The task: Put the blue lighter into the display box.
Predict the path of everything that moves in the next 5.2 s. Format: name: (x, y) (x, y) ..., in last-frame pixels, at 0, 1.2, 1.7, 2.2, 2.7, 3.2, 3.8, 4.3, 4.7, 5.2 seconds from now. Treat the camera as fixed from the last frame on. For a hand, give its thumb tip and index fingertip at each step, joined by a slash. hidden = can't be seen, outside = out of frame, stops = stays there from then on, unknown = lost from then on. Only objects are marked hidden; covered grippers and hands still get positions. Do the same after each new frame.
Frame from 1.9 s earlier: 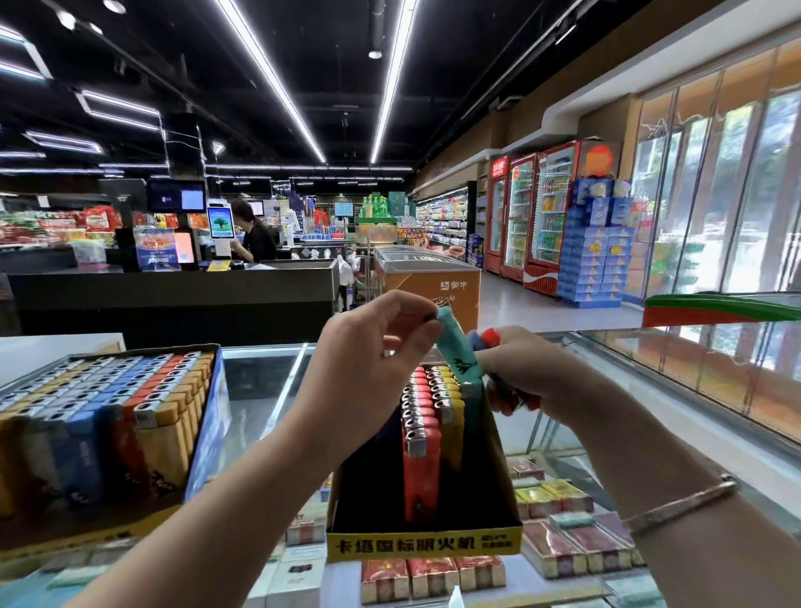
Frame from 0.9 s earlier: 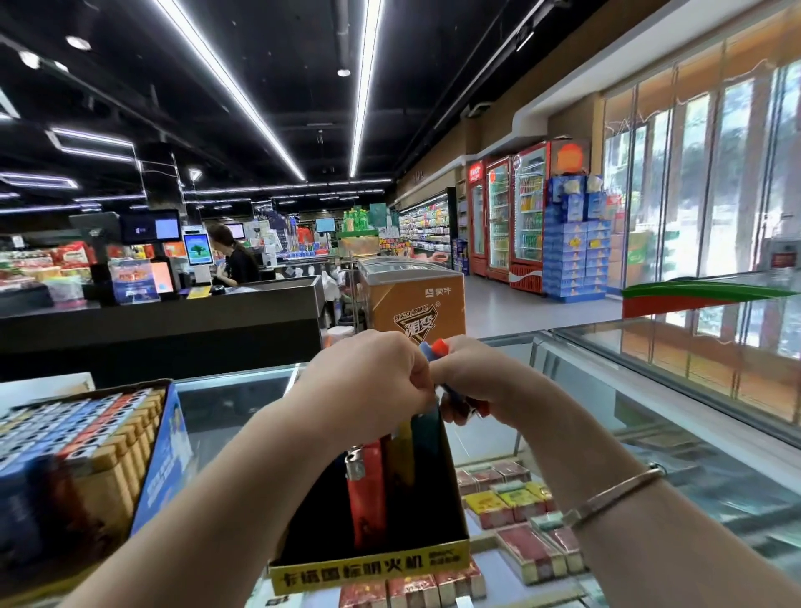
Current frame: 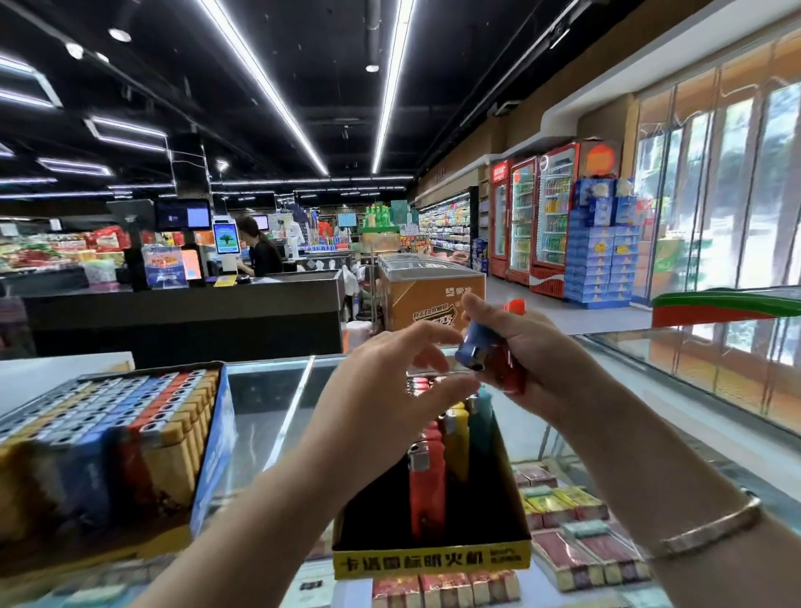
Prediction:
blue lighter: (477, 343) (389, 429) (387, 433) (395, 442) (397, 431) stops
red lighter: (508, 351) (507, 353) (508, 354) (508, 353) (479, 334) (450, 347) (457, 446) (420, 486) (432, 497) (430, 501)
left hand: (485, 388)/(475, 338) (397, 418)/(391, 398) (387, 419)/(376, 402) (405, 430)/(395, 414) (430, 388)/(417, 365) (447, 414)/(458, 357) (449, 420)/(453, 400) (443, 454)/(449, 424) (464, 482)/(464, 458) (440, 492)/(457, 465)
right hand: (464, 301)/(461, 323) (482, 297)/(464, 334) (482, 295)/(466, 333) (481, 295)/(464, 334) (498, 265)/(439, 330) (461, 286)/(416, 337) (416, 371)/(419, 385) stops

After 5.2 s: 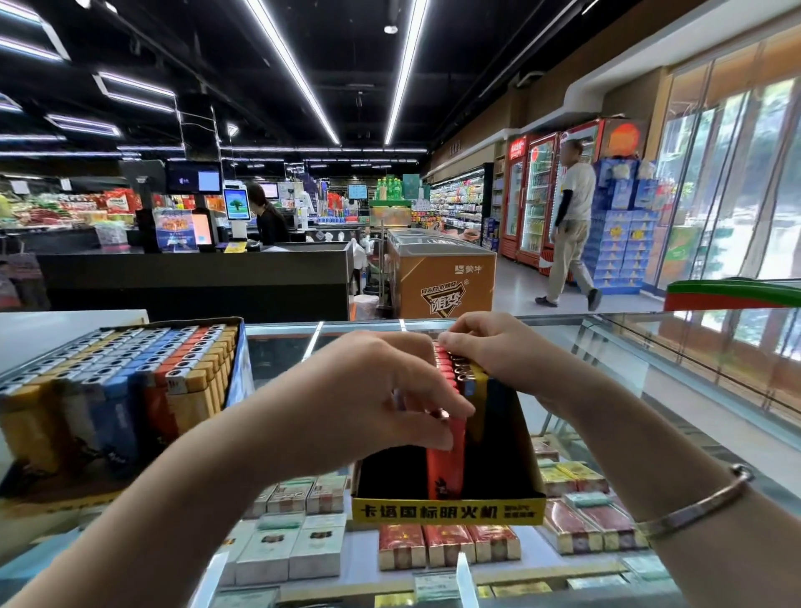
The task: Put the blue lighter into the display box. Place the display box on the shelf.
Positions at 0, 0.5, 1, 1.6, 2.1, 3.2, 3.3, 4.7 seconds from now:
red lighter: (446, 459) (449, 455) (447, 436) stops
yellow and black lighter display box: (453, 445) (453, 445) (453, 445) (451, 413) (465, 365) (606, 288) (692, 282) hidden
left hand: (463, 446)/(481, 422) (453, 442)/(468, 427) (383, 381)/(354, 343) (403, 395)/(410, 369) (410, 398)/(425, 349) (545, 303)/(558, 282) (614, 295)/(629, 271) unknown
right hand: (432, 333)/(435, 348) (433, 333)/(436, 348) (510, 346)/(488, 367) (499, 333)/(457, 362) (503, 340)/(476, 350) (654, 267)/(598, 309) (732, 264)/(676, 298) unknown

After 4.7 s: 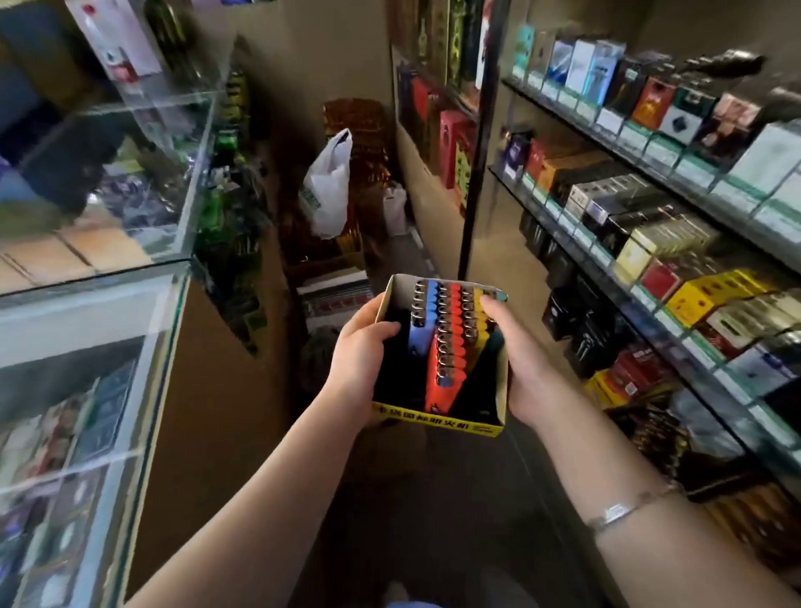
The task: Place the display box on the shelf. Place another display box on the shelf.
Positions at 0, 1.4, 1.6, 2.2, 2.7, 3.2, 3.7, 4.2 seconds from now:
yellow and black lighter display box: (442, 353) (498, 253) (500, 250) (506, 236) (506, 236) (506, 236) (506, 236) hidden
left hand: (395, 329)/(408, 292) (474, 260)/(477, 259) (479, 262)/(480, 254) (488, 253)/(491, 238) (485, 247)/(485, 242) (450, 247)/(452, 243) (422, 352)/(421, 349) outside
right hand: (473, 300)/(450, 322) (512, 243)/(516, 252) (513, 241)/(517, 253) (523, 237)/(520, 242) (515, 241)/(516, 248) (478, 237)/(474, 235) (460, 327)/(458, 332) (439, 467)/(443, 471)

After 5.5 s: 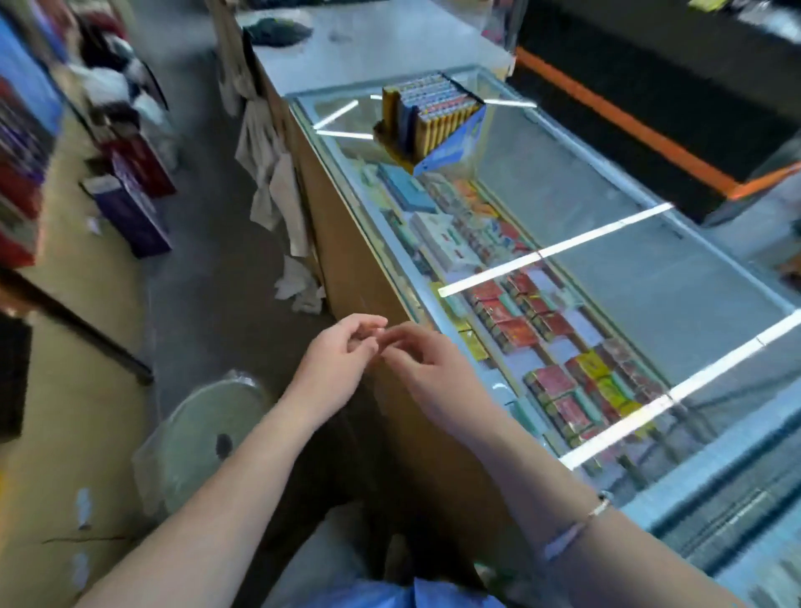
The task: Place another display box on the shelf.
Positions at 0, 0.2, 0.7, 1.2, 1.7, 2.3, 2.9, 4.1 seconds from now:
blue-sided lighter display box: (429, 122) (429, 122) (429, 122) (429, 121) (496, 155) (707, 349) outside hidden
left hand: (372, 341)/(390, 326) (380, 231)/(395, 214) (373, 112)/(370, 111) (392, 93)/(409, 107) (463, 101)/(482, 128) (705, 274)/(713, 304) outside unknown
right hand: (382, 349)/(372, 345) (429, 242)/(419, 237) (461, 136)/(462, 146) (483, 124)/(473, 127) (555, 151)/(539, 158) outside/(788, 364) outside unknown

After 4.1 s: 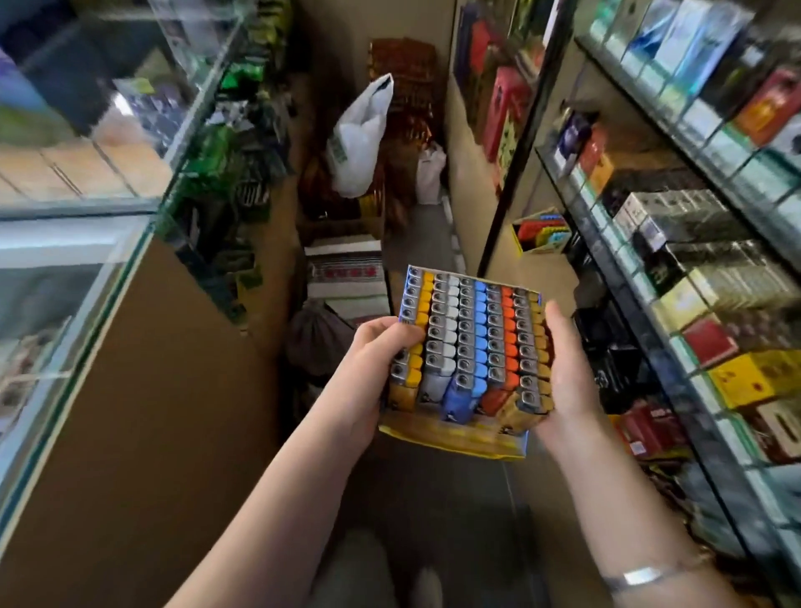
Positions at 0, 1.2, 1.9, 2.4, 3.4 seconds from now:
blue-sided lighter display box: (468, 360) (521, 268) (537, 282) (543, 270) (559, 259)
left hand: (421, 329)/(417, 320) (513, 246)/(513, 256) (532, 261)/(532, 267) (520, 251)/(519, 267) (531, 242)/(538, 254)
right hand: (543, 305)/(492, 312) (544, 262)/(536, 269) (553, 280)/(552, 298) (560, 271)/(553, 285) (561, 262)/(558, 276)

